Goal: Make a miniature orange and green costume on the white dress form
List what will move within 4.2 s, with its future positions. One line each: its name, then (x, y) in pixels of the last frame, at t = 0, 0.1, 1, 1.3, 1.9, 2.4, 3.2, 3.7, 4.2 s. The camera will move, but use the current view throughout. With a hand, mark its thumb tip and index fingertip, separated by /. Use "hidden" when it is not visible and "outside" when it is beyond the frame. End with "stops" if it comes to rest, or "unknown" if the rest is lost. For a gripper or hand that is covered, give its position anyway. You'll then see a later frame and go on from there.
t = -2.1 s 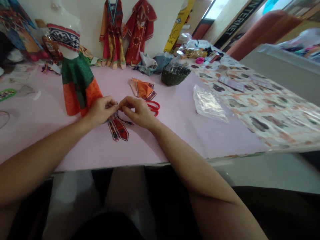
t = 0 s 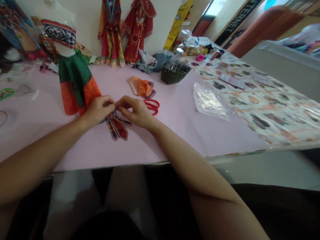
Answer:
small white tape backing strip: hidden hidden hidden hidden (121, 105) (131, 100) (188, 62) (176, 58) hidden
left hand: (114, 108)/(114, 107) (113, 108)/(114, 107) (117, 107)/(116, 109) (117, 107)/(117, 109) (117, 104)/(116, 107) (114, 102)/(113, 104) (121, 105)/(117, 112) (119, 102)/(114, 111) (116, 97)/(118, 106)
right hand: (120, 109)/(117, 109) (120, 109)/(117, 109) (120, 110)/(122, 109) (122, 109)/(123, 109) (122, 107)/(125, 106) (131, 98)/(135, 97) (184, 67)/(187, 67) (174, 60)/(176, 57) (121, 95)/(118, 103)

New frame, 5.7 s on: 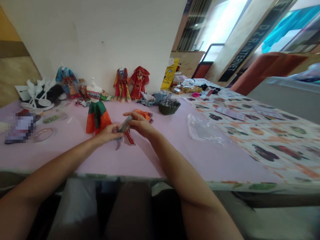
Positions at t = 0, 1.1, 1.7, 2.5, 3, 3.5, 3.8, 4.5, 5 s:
blue-grey costume belt with red patterned tabs: (126, 129) (100, 123) (94, 111) (95, 112) (122, 125) (141, 141) (156, 143) (161, 146) (158, 145)
left hand: (126, 135)/(122, 130) (85, 120)/(83, 121) (77, 103)/(75, 104) (77, 104)/(76, 104) (100, 120)/(96, 120) (126, 134)/(123, 134) (139, 137)/(138, 136) (141, 139)/(144, 138) (140, 141)/(141, 140)
right hand: (127, 124)/(124, 116) (113, 121)/(113, 112) (104, 108)/(107, 101) (105, 111)/(109, 102) (133, 122)/(134, 112) (152, 139)/(150, 131) (169, 141)/(167, 133) (176, 145)/(172, 138) (176, 140)/(175, 138)

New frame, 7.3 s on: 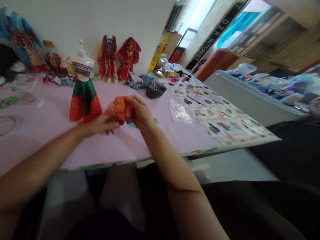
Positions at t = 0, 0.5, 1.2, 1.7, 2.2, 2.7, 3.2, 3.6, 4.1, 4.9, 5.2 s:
orange garment piece with patterned trim: (121, 110) (111, 111) (111, 113) (112, 114) (110, 113) (117, 113) (121, 115) (120, 115) (118, 119) (114, 120) (113, 121)
left hand: (121, 125)/(119, 123) (117, 112)/(117, 113) (112, 112)/(113, 110) (112, 112)/(111, 111) (113, 111)/(111, 111) (111, 106)/(106, 117) (117, 116)/(112, 109) (120, 118)/(116, 113) (115, 116)/(113, 117) (111, 110)/(106, 113) (116, 112)/(114, 104)
right hand: (123, 93)/(128, 102) (129, 96)/(130, 102) (127, 109)/(129, 110) (130, 109)/(128, 100) (117, 112)/(116, 114) (131, 102)/(128, 104) (128, 104)/(130, 106) (131, 105)/(132, 104) (128, 105)/(131, 106) (125, 110)/(125, 111) (122, 111)/(123, 112)

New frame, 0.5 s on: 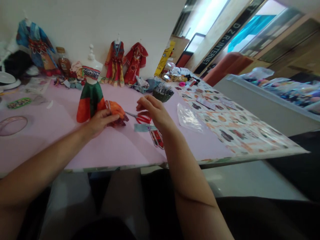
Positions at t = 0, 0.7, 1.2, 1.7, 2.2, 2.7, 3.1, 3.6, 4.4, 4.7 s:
orange garment piece with patterned trim: (117, 113) (116, 115) (117, 116) (116, 115) (123, 116) (126, 118) (125, 118) (123, 122) (119, 122) (118, 124)
left hand: (122, 115)/(122, 116) (118, 114)/(118, 112) (117, 114)/(117, 113) (118, 113)/(117, 113) (117, 108)/(111, 119) (122, 118)/(118, 112) (125, 120)/(121, 116) (120, 119)/(118, 120) (116, 113)/(111, 115) (121, 115)/(120, 106)
right hand: (135, 99)/(136, 105) (133, 113)/(134, 114) (136, 112)/(134, 103) (122, 115)/(121, 117) (137, 105)/(134, 107) (134, 107)/(136, 109) (137, 108)/(138, 107) (134, 108)/(137, 109) (130, 113)/(131, 114) (128, 114)/(129, 115)

